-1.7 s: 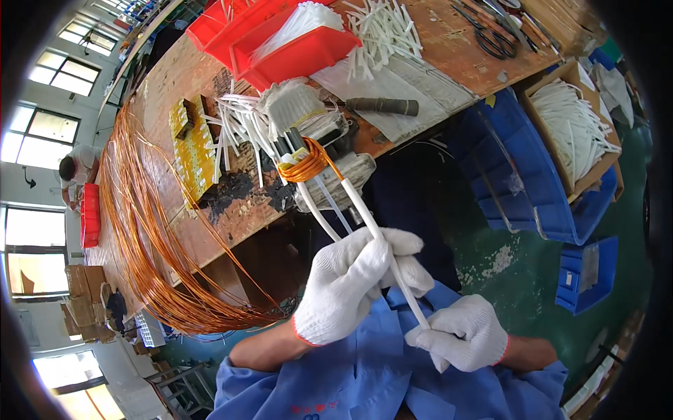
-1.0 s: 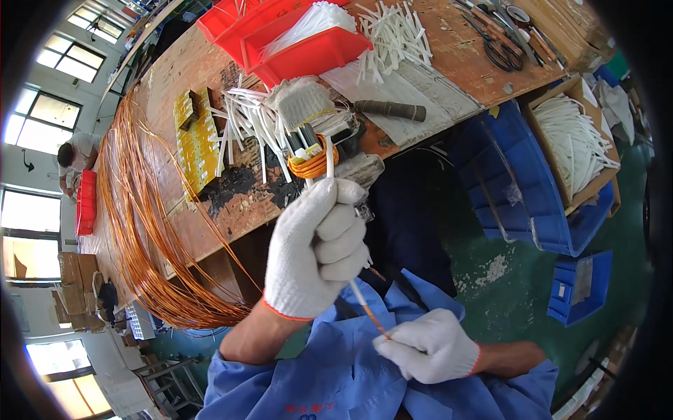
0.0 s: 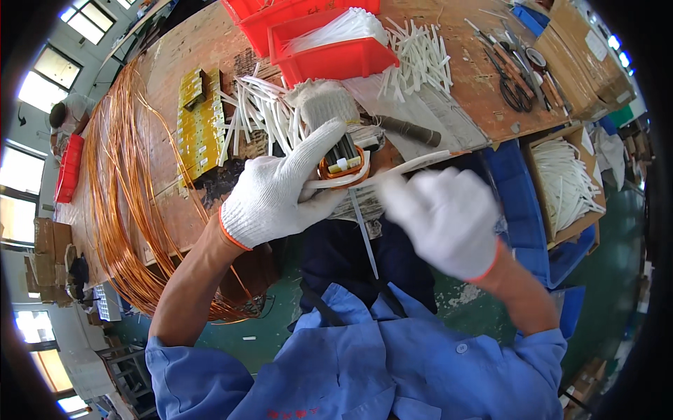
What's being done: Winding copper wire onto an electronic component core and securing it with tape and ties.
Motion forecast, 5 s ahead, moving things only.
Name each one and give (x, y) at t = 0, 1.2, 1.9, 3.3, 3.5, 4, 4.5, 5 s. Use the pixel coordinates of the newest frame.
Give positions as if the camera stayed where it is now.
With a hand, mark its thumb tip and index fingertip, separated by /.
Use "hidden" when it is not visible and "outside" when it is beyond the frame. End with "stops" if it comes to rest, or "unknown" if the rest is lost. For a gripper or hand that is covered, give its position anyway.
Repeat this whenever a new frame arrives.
copper-wound core with leads: (343, 159) (343, 159) (343, 159) (291, 137) (217, 87) (265, 3) (234, 9) hidden
white cable tie: (364, 231) hidden (349, 192) (305, 273) (270, 203) outside outside hidden
metal vise handle: hidden hidden hidden (359, 231) (359, 231) (359, 231) (368, 235) (375, 239)
metal core with yellow plate: (191, 82) (191, 82) (191, 82) (191, 82) (191, 82) (191, 82) (197, 79) (247, 120)
left hand: (325, 193)/(331, 122) (337, 196)/(336, 121) (334, 197)/(341, 123) (314, 142)/(288, 108) (176, 93)/(181, 72) (202, 139)/(200, 127) (204, 103)/(208, 77) (251, 95)/(259, 84)
right hand: (407, 202)/(389, 179) (340, 170)/(343, 145) (363, 210)/(356, 216) (315, 184)/(336, 139) (234, 122)/(245, 135) outside outside (360, 258)/(351, 241)

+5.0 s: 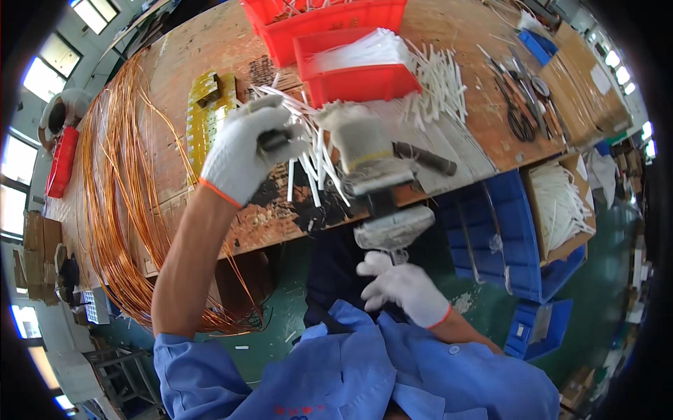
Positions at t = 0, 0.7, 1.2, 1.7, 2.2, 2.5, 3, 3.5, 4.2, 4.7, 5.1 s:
metal vise handle: (393, 262) (388, 261) (440, 250) (419, 251) (414, 249) stops
metal core with yellow plate: (276, 139) (382, 184) (376, 187) (385, 187) (391, 196) stops
length of copper wire: hidden hidden hidden hidden (209, 208) (204, 224) (311, 288) (290, 262) (349, 307) (333, 302) (357, 288)
left hand: (284, 113)/(288, 101) (380, 204)/(365, 159) (383, 201)/(357, 159) (393, 206)/(371, 159) (224, 213)/(206, 213) (212, 231)/(213, 236) (172, 222)/(188, 204) (262, 233)/(277, 216) (366, 296)/(376, 288) (324, 275)/(350, 287) (321, 234)/(344, 250)
right hand: (378, 280)/(367, 262) (369, 262)/(360, 258) (384, 318)/(378, 302) (394, 276)/(396, 245) (407, 270)/(421, 244) (326, 308)/(324, 279) (460, 326)/(458, 332) (464, 305)/(462, 288) (392, 325)/(385, 304) (372, 316)/(376, 304) (376, 301)/(371, 288)

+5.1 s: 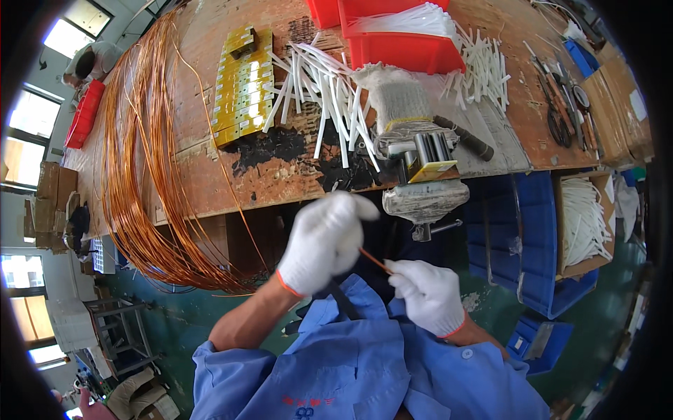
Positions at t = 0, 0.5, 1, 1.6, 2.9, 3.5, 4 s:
length of copper wire: (374, 260) (411, 280) (421, 273) (424, 275) (405, 287) stops
white insulating sleeve: hidden (348, 135) (353, 178) (362, 258) (378, 282) stops
left hand: (346, 194)/(367, 217) (361, 167)/(367, 164) (361, 267)/(361, 220) (373, 274)/(381, 263) (375, 293)/(399, 264) stops
right hand: (392, 278)/(389, 263) (424, 292)/(422, 277) (442, 288)/(436, 270) (427, 285)/(429, 269) (414, 296)/(414, 281) (413, 298)/(412, 282) (409, 297)/(408, 284)

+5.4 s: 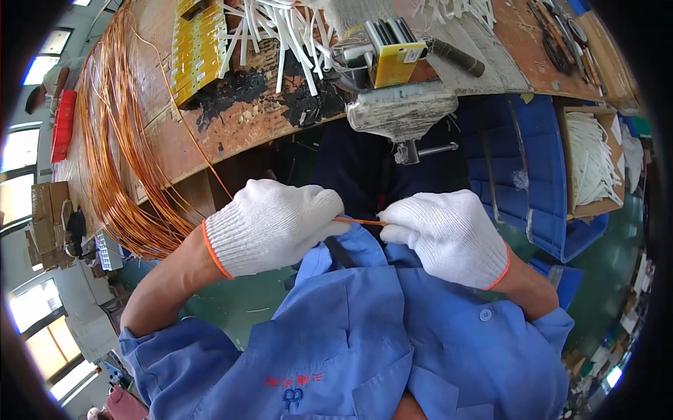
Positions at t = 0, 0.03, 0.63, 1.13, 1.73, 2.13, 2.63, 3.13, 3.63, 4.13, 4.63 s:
length of copper wire: (366, 222) (364, 221) (368, 217) (372, 216) (386, 215) (375, 224) (368, 226) (366, 231) (370, 226) (374, 222) (428, 220)
white insulating sleeve: hidden hidden (320, 204) (329, 210) (341, 218) (349, 223) (350, 227) (352, 229) (288, 215) (285, 204) (337, 175)
left hand: (334, 233)/(325, 217) (332, 232)/(324, 216) (313, 222)/(321, 197) (340, 200)/(335, 231) (327, 206)/(353, 201) (345, 238)/(369, 196) (347, 243)/(365, 195) (346, 247)/(364, 195) (329, 237)/(359, 197) (330, 227)/(323, 209) (403, 226)/(395, 217)
right hand: (391, 239)/(387, 222) (389, 239)/(386, 223) (390, 232)/(405, 224) (395, 223)/(394, 203) (394, 230)/(386, 211) (384, 236)/(376, 226) (378, 240)/(372, 229) (372, 243)/(372, 231) (355, 244)/(359, 171) (387, 239)/(387, 215) (441, 236)/(435, 229)

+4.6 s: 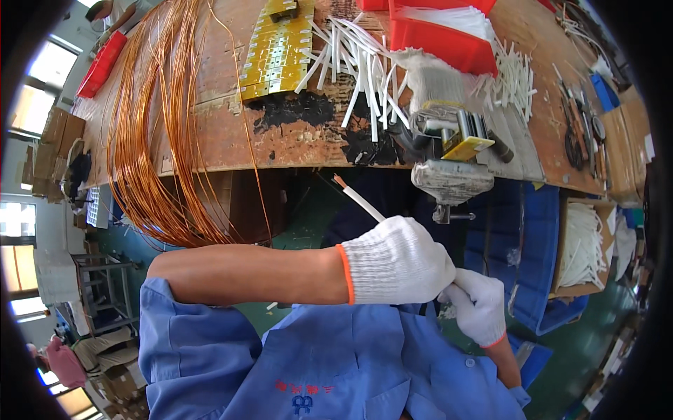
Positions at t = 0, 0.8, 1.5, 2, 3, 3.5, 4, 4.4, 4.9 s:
length of copper wire: (442, 272) (485, 209) (439, 148) (491, 166) (492, 153) (492, 159) (492, 165) (493, 169) (469, 167)
white insulating sleeve: (379, 216) (361, 174) (438, 235) (430, 224) (433, 222) (432, 222) (432, 225) (436, 228) hidden
white cable tie: hidden hidden hidden hidden (551, 238) (462, 170) (454, 170) (457, 159) (469, 170)
left hand: (422, 272)/(419, 263) (443, 208)/(453, 203) (434, 171)/(421, 169) (422, 187)/(430, 152) (430, 181)/(433, 141) (436, 197)/(430, 142) (441, 186)/(435, 140) (442, 171)/(433, 136) (443, 202)/(421, 156)
right hand: (446, 287)/(443, 280) (486, 232)/(490, 211) (477, 158)/(475, 148) (493, 137)/(483, 133) (605, 176)/(605, 156) (498, 155)/(493, 137) (485, 171)/(477, 131) (499, 189)/(496, 171) (416, 199)/(425, 182)

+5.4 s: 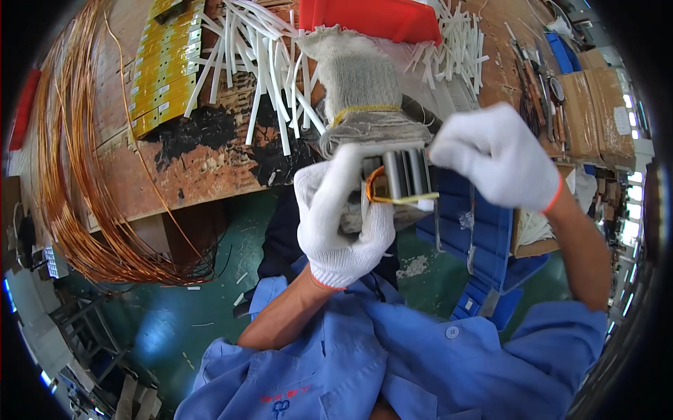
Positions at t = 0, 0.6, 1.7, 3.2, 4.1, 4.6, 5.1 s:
length of copper wire: (372, 184) (387, 188) (391, 219) hidden (383, 173) (370, 153) (407, 222)
white insulating sleeve: hidden (383, 246) (367, 255) stops
white cable tie: (424, 206) (425, 193) (414, 196) stops
left hand: (376, 192)/(350, 142) (389, 192)/(339, 147) (408, 201)/(361, 144) (409, 198)/(388, 154) (415, 191)/(387, 147) (407, 183)/(384, 154) (421, 197)/(389, 144)
right hand: (436, 157)/(441, 160) (353, 150)/(357, 125) (381, 299)/(396, 286) (363, 202)/(354, 172) (444, 223)/(447, 212) (358, 129)/(361, 98) (417, 307)/(429, 303)

